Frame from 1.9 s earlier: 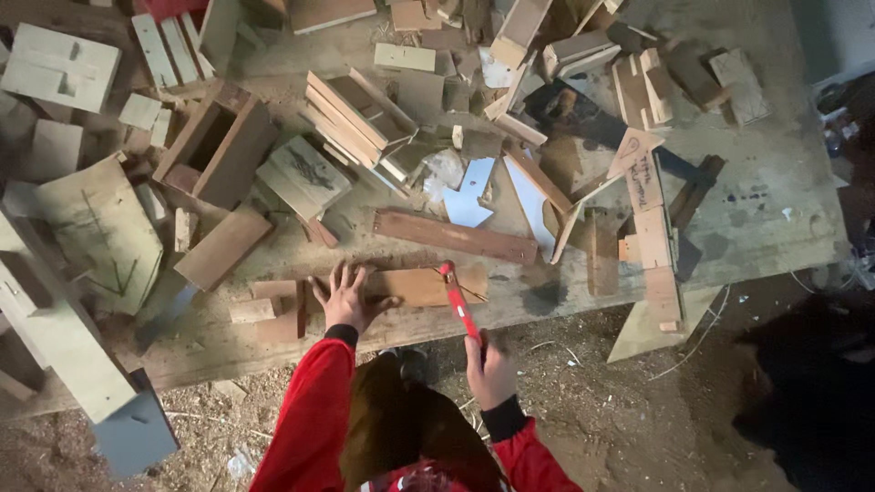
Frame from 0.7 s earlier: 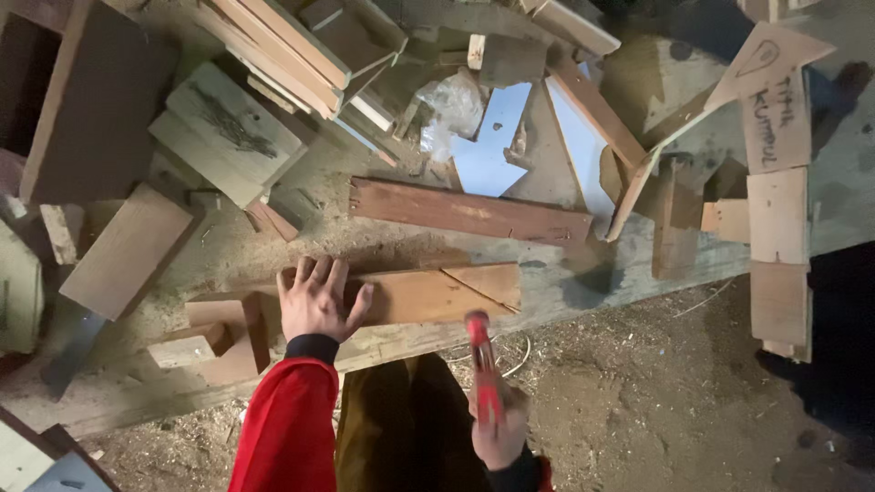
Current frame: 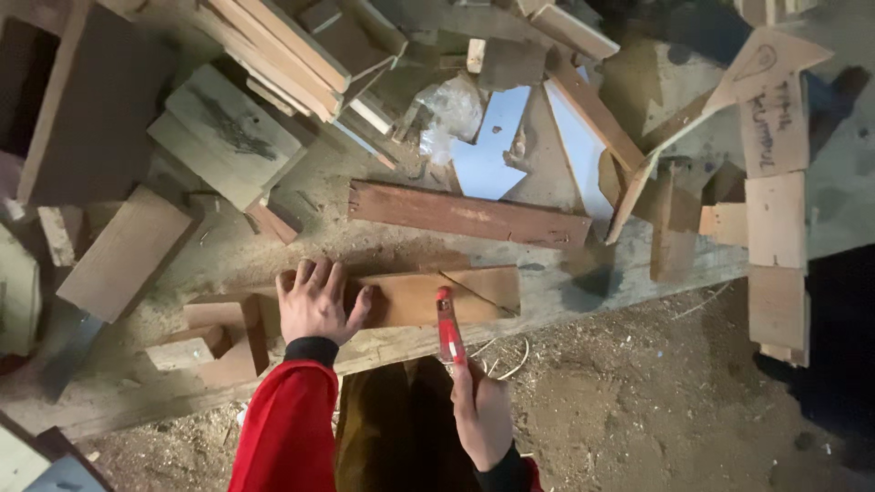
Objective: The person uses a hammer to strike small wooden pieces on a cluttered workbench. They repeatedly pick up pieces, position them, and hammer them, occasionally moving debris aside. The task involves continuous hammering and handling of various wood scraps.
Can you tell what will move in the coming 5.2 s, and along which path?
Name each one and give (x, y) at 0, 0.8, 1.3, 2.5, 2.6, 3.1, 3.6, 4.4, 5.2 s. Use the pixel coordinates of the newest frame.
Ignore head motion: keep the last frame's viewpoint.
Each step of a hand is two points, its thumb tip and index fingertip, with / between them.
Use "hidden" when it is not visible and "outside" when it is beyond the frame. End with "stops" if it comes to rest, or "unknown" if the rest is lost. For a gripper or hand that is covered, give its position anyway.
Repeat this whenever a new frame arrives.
red claw hammer: (453, 338) (465, 367) (464, 387) (457, 321) (457, 328) (451, 333) (467, 350) (461, 325) (467, 312)
right hand: (459, 362)/(450, 376) (467, 390)/(460, 395) (467, 386)/(459, 407) (460, 355)/(452, 380) (455, 358)/(450, 382) (452, 355)/(441, 366) (464, 373)/(459, 399) (464, 351)/(459, 377) (474, 352)/(467, 380)

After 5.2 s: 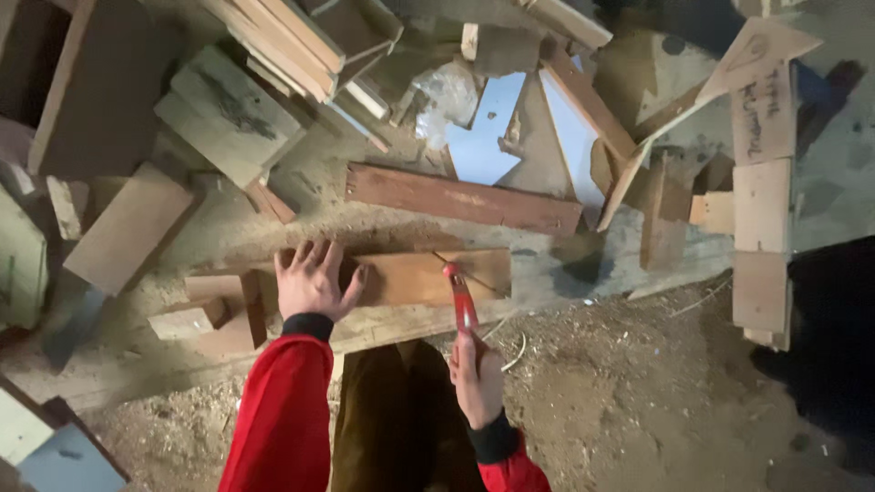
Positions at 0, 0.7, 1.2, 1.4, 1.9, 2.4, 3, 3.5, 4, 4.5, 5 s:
red claw hammer: (463, 306) (465, 308) (512, 317) (534, 292) (627, 260) (622, 152) (506, 134) (490, 207) (333, 303) (333, 287) (531, 258)
wooden plank with crosspiece and handle: (350, 284) (350, 284) (350, 284) (347, 262) (304, 274) (104, 327) outside outside (62, 322) (57, 344) (285, 294)
left hand: (363, 274)/(340, 244) (362, 273)/(339, 246) (376, 267)/(338, 218) (364, 277)/(347, 214) (328, 302)/(274, 211) (328, 259)/(223, 208) (41, 491)/outside outside outside/(40, 301) (6, 346)/(45, 331) (264, 319)/(266, 303)
right hand: (469, 346)/(462, 373) (472, 335)/(469, 361) (502, 350)/(516, 371) (519, 329)/(530, 348) (585, 281)/(584, 307) (573, 200)/(582, 219) (470, 166)/(489, 193) (450, 237)/(461, 264) (297, 349)/(315, 312) (294, 353)/(310, 314) (493, 291)/(497, 286)

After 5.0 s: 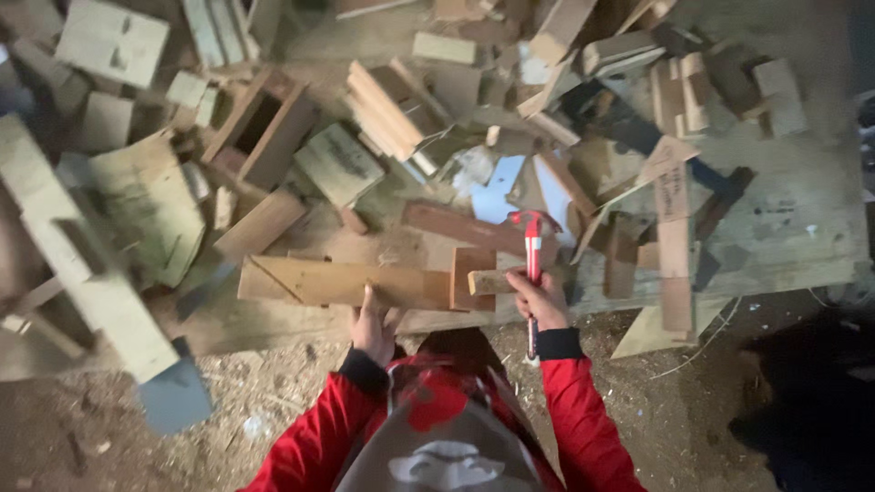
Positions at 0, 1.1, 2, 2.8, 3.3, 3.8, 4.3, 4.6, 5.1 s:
red claw hammer: (533, 257) (577, 253) (387, 254) (383, 249) (398, 255) (427, 269) (421, 280) (416, 281) (410, 279)
wooden plank with crosspiece and handle: (376, 284) (448, 289) (464, 266) stops
short brown rectangular board: (260, 225) (260, 225) (260, 225) (283, 221) (273, 220) stops
small pale wood block: (224, 208) (224, 208) (224, 208) (224, 208) (216, 193) (353, 263) (386, 255) stops
left hand: (368, 291)/(365, 287) (449, 310)/(449, 313) (306, 309)/(292, 292) (261, 255)/(245, 234) (216, 213)/(204, 184) (344, 287)/(345, 250) (381, 294)/(373, 247) (385, 294)/(373, 243) (384, 284)/(375, 240)
right hand: (511, 275)/(513, 276) (570, 271)/(573, 275) (393, 280)/(406, 286) (376, 264)/(382, 270) (390, 269)/(397, 279) (420, 289)/(423, 295) (424, 299)/(436, 299) stops

